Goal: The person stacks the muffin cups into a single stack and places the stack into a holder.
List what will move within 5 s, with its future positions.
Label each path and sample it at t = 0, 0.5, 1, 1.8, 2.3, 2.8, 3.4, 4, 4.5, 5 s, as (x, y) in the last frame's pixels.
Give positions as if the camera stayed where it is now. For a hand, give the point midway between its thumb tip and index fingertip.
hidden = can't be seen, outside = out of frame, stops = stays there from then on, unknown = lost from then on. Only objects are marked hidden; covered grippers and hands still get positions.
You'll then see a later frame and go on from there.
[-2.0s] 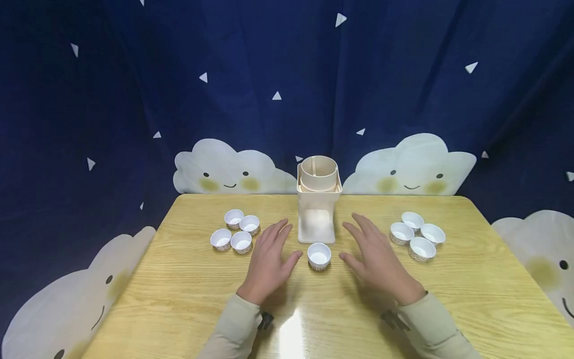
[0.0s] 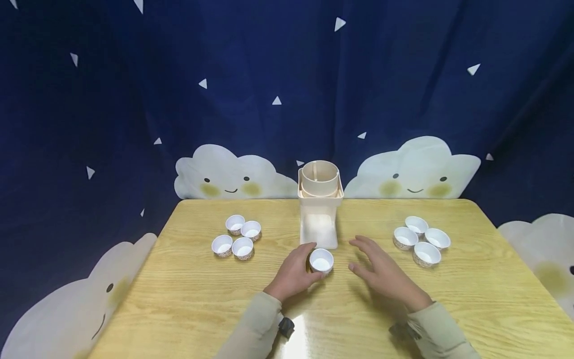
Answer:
left hand: (323, 258) (328, 260) (327, 262) (327, 265) stops
right hand: (352, 252) (359, 254) (362, 254) (375, 249) (410, 248) (437, 251) (428, 258) stops

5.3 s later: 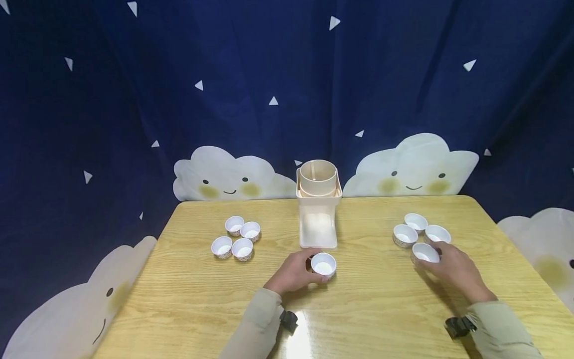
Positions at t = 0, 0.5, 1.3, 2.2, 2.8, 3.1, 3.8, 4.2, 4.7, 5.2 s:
white muffin cup: (425, 254) (421, 251) (403, 246) (374, 248) (359, 246) (344, 252) (326, 254) (323, 258) stops
right hand: (425, 252) (421, 251) (404, 246) (375, 246) (360, 245) (345, 252) (328, 254) (326, 258) stops

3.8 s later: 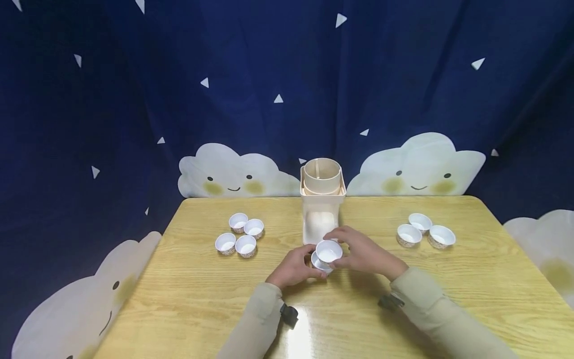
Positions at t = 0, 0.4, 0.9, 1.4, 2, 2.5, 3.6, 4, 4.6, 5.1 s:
right hand: (331, 253) (329, 257) (327, 258) (327, 260) (332, 255) (341, 246) (400, 214) (428, 209) (457, 219) (449, 231)

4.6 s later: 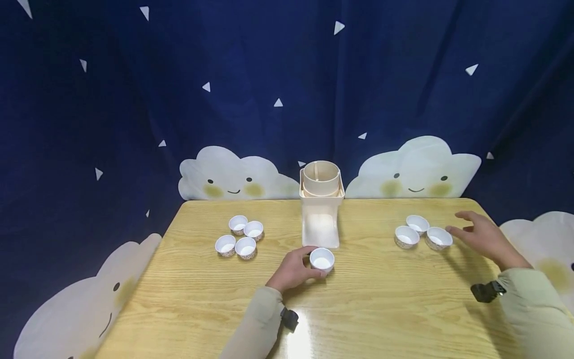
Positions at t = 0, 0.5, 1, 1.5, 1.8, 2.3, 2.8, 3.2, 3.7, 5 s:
white muffin cup: (439, 238) (439, 238) (438, 237) (438, 237) (438, 237) (439, 237) (440, 224) (431, 218) (410, 218) (366, 234)
right hand: (453, 220) (446, 233) (441, 234) (441, 234) (440, 235) (441, 236) (441, 225) (431, 217) (408, 218) (367, 232)

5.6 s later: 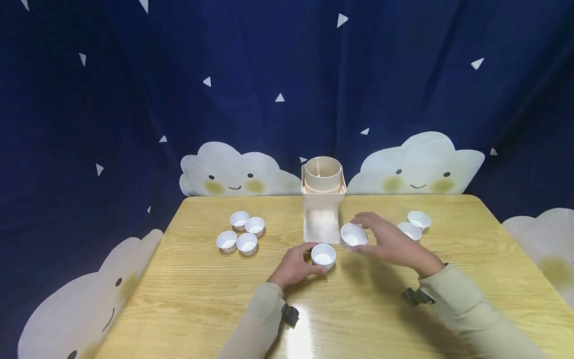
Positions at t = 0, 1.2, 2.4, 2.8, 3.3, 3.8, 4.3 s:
white muffin cup: (353, 236) (328, 245) (324, 254) stops
right hand: (355, 236) (329, 246) (326, 254) (328, 251) (349, 238) (384, 224) (413, 232)

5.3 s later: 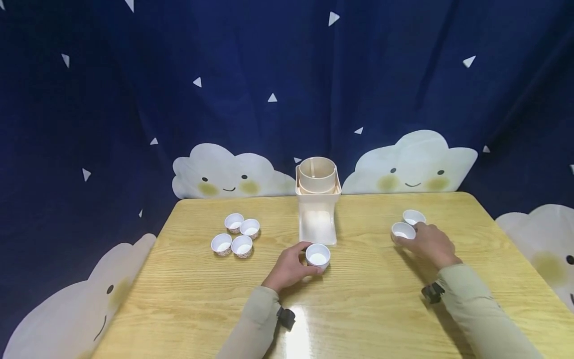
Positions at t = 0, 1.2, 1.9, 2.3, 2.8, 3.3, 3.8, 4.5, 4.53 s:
white muffin cup: (403, 232) (399, 234) (397, 233) (384, 230) (373, 233) (355, 238) (336, 243) (319, 251) (319, 251)
right hand: (407, 235) (398, 230) (397, 230) (384, 230) (374, 232) (357, 236) (338, 242) (321, 252) (321, 252)

